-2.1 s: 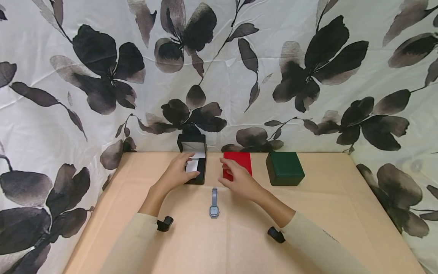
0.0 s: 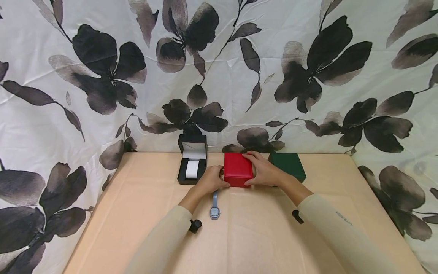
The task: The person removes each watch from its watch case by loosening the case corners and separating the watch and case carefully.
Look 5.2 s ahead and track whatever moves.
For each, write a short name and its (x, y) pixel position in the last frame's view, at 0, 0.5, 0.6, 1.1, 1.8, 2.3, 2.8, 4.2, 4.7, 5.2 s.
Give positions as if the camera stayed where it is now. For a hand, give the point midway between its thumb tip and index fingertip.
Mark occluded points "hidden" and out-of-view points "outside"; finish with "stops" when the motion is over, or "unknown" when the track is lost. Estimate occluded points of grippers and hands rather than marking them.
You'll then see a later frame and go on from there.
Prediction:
right hand: (249, 170) (249, 169) (249, 169) (249, 169) (250, 166) (250, 163) (250, 160) (250, 145) stops

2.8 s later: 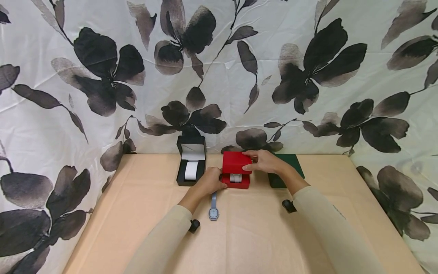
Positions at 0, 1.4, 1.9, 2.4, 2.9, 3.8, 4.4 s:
right hand: (249, 161) (248, 146) (249, 145) (249, 147) (251, 147) (251, 141) (252, 143)

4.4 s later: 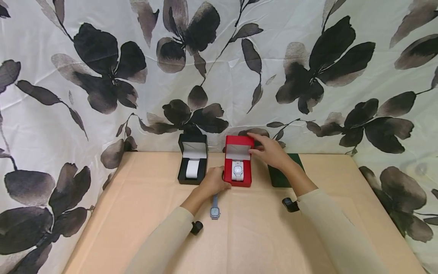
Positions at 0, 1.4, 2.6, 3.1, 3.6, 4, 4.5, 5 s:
left hand: (235, 181) (238, 166) (240, 172) stops
right hand: (254, 143) (254, 164) unknown

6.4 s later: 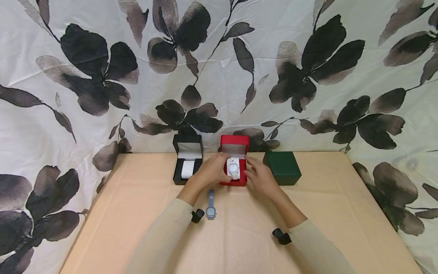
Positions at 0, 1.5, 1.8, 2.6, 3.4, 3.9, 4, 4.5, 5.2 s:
white wristwatch: (233, 168) (236, 166) (237, 169) (237, 171) (239, 173) stops
right hand: (250, 164) (245, 166) (247, 168) (242, 171) stops

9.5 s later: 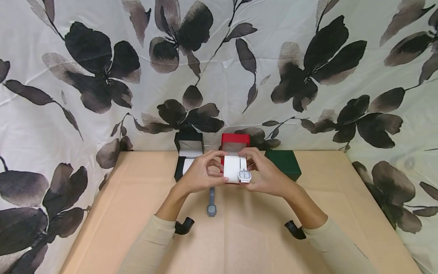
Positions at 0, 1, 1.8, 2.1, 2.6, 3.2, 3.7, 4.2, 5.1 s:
white wristwatch: (244, 175) (246, 177) (243, 193) (240, 198) (238, 204) (235, 210) stops
white watch cushion: (233, 169) (223, 168) (220, 166) (220, 166) (219, 165) (218, 168) (219, 168) (220, 165) (227, 164)
left hand: (233, 168) (224, 167) (220, 166) (221, 167) (221, 166) (220, 168) (220, 168) (221, 165) (229, 164)
right hand: (245, 170) (248, 173) (245, 191) (242, 195) (239, 203) (237, 208) (239, 207) (245, 187) (250, 170)

